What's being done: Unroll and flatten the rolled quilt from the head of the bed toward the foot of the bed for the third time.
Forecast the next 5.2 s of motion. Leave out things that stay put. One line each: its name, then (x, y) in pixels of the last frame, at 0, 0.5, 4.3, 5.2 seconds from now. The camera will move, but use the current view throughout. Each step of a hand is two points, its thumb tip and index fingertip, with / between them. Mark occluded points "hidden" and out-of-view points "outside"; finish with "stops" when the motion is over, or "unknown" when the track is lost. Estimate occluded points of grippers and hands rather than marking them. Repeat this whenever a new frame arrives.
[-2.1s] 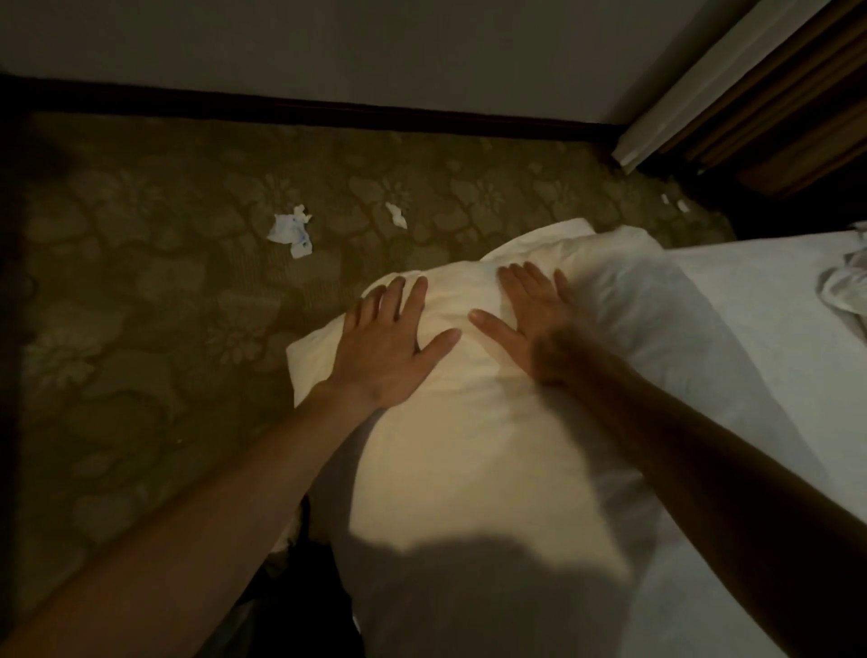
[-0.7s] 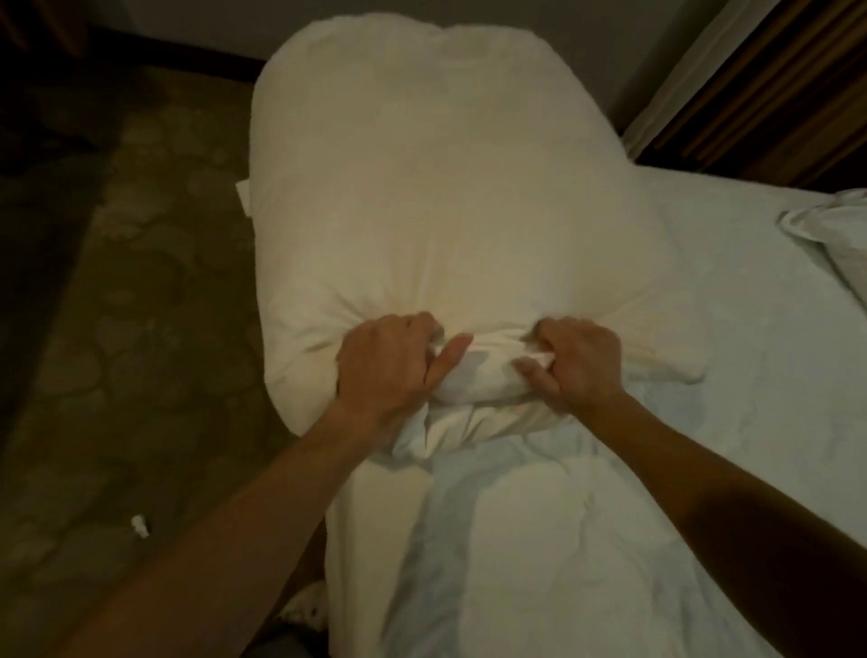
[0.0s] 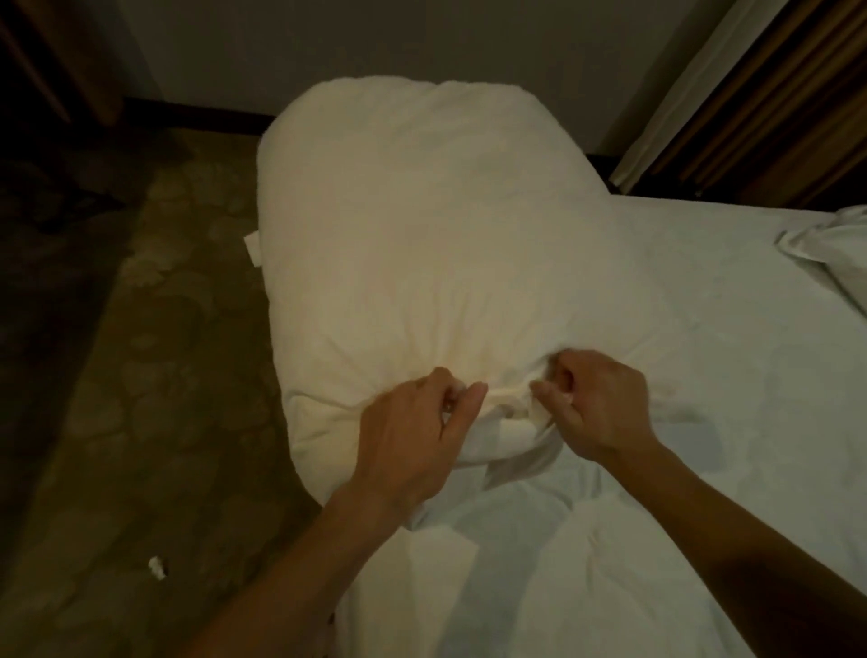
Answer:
folded white quilt: (454, 278) (440, 261) (800, 497) (777, 492)
left hand: (479, 382)/(462, 395) (349, 244)/(287, 249) (800, 356)/(747, 327) (697, 487)/(723, 437)
right hand: (531, 368)/(558, 382) (465, 227)/(524, 195) unknown

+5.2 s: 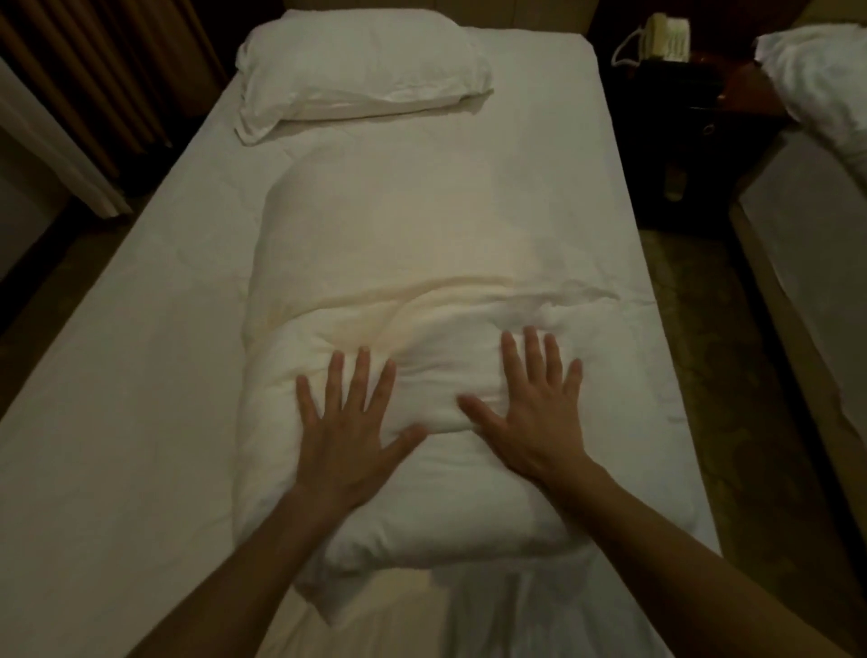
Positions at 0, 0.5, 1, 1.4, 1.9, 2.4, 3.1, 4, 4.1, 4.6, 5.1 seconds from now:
folded white quilt: (440, 360) (430, 338) (441, 340) (425, 327) (427, 344) (423, 335) (429, 328) (431, 333) (426, 332) (431, 346) (417, 347)
left hand: (422, 427)/(389, 367) (389, 533)/(355, 433) (340, 525)/(332, 499) (301, 607)/(269, 538) (259, 503)/(315, 478) (252, 485)/(266, 484) (341, 425)/(305, 421) (396, 470)/(358, 470) (388, 471)/(357, 493) (397, 428)/(363, 397) (388, 361)/(356, 329)
right hand: (464, 392)/(506, 331) (481, 509)/(509, 411) (453, 521)/(487, 512) (383, 534)/(414, 520) (458, 531)/(396, 557) (427, 466)/(403, 474) (554, 414)/(569, 420) (510, 480)/(531, 460) (518, 465)/(540, 468) (504, 443)/(530, 405) (435, 356)/(473, 302)

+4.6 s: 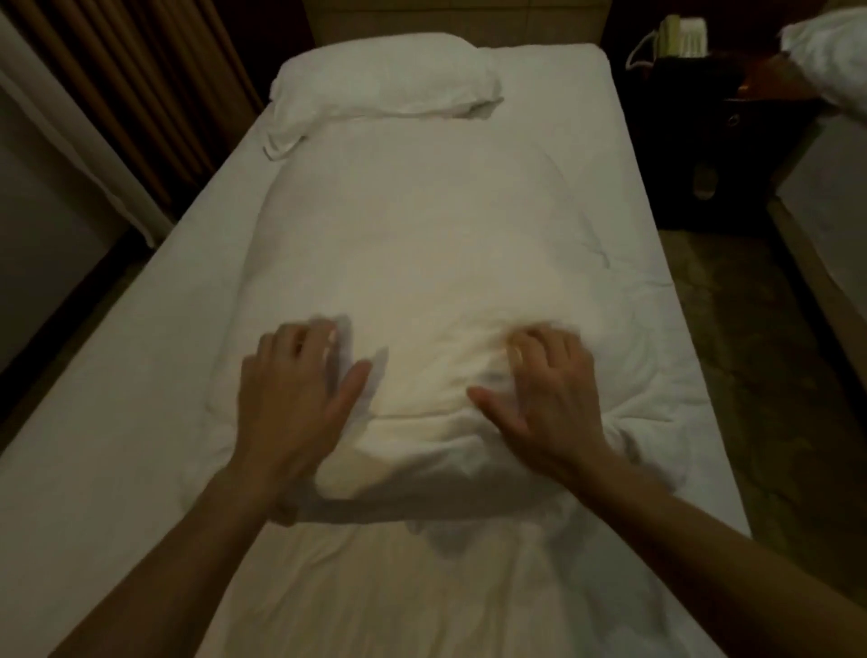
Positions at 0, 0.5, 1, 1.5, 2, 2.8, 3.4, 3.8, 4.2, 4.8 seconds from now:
folded white quilt: (427, 319) (421, 331) (390, 341) stops
white pillow: (383, 81) (383, 81) (383, 81) (383, 81) (383, 81) (383, 81) (383, 81) (383, 81) (391, 100) (266, 164)
left hand: (363, 359)/(338, 339) (372, 318)/(348, 296) (504, 230)/(414, 190) unknown
right hand: (476, 383)/(511, 355) (413, 307)/(458, 263) (601, 200)/(627, 155) unknown

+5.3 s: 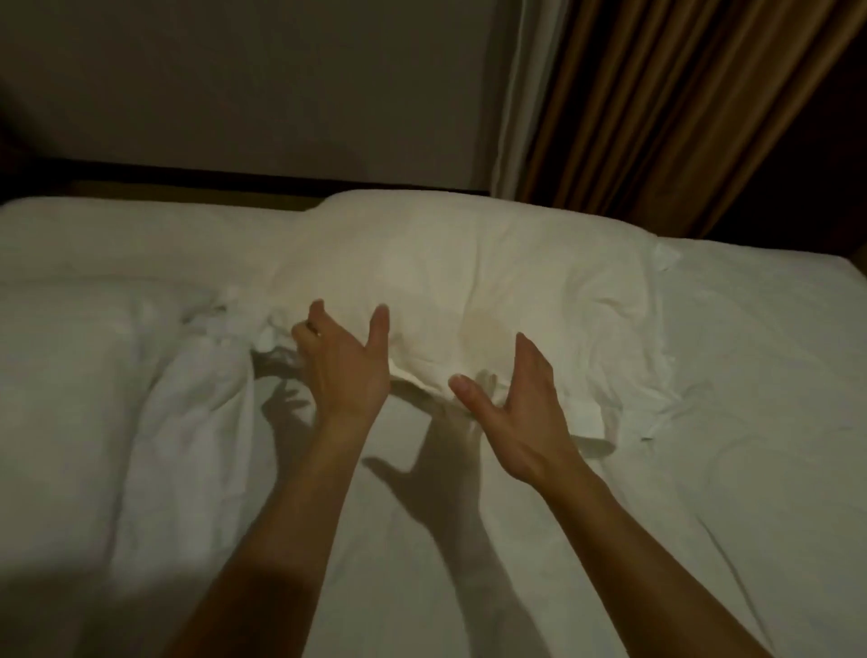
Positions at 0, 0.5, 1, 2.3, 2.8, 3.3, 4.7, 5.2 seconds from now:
folded white quilt: (115, 454) (115, 454) (111, 516) (112, 552) (139, 572) (197, 618) outside outside
left hand: (368, 302)/(302, 297) outside outside outside unknown
right hand: (449, 377)/(500, 331) outside/(19, 385) outside (63, 523)/(231, 518) unknown

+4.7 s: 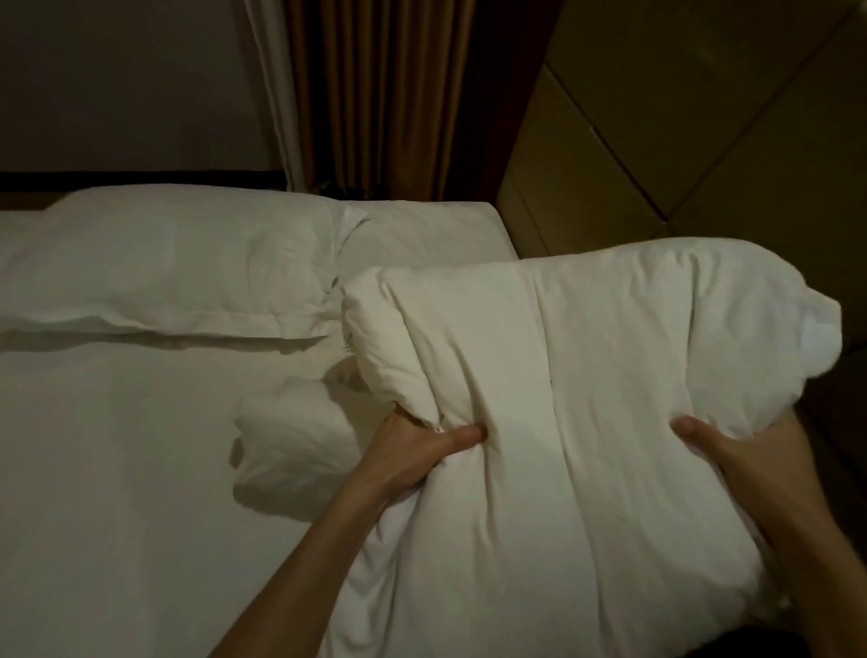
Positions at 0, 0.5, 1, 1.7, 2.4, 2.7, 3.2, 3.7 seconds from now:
folded white quilt: (569, 454) (478, 461) (355, 497) (346, 469) (345, 471) (346, 485) (365, 503) (328, 517)
left hand: (486, 429)/(450, 389) (386, 462)/(343, 408) (251, 513)/(221, 483) (299, 424)/(258, 398) (268, 469)/(220, 435) (265, 466)/(219, 428) (316, 495)/(308, 435) (274, 495)/(295, 426)
right hand: (656, 417)/(736, 353) (573, 437)/(611, 377) (447, 435)/(498, 404) (360, 413)/(392, 361) (398, 434)/(441, 387) (405, 442)/(455, 403) (359, 500)/(422, 470) (326, 565)/(405, 549)

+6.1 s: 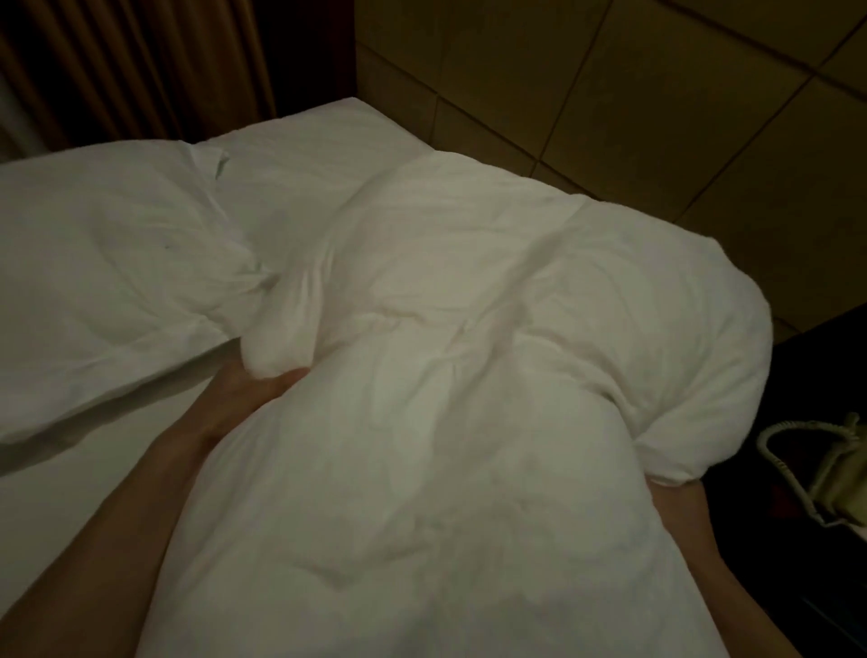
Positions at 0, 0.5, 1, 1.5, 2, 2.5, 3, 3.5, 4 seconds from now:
folded white quilt: hidden hidden (515, 146) (514, 206) (518, 151) (468, 192) (447, 200) (494, 217) (517, 233)

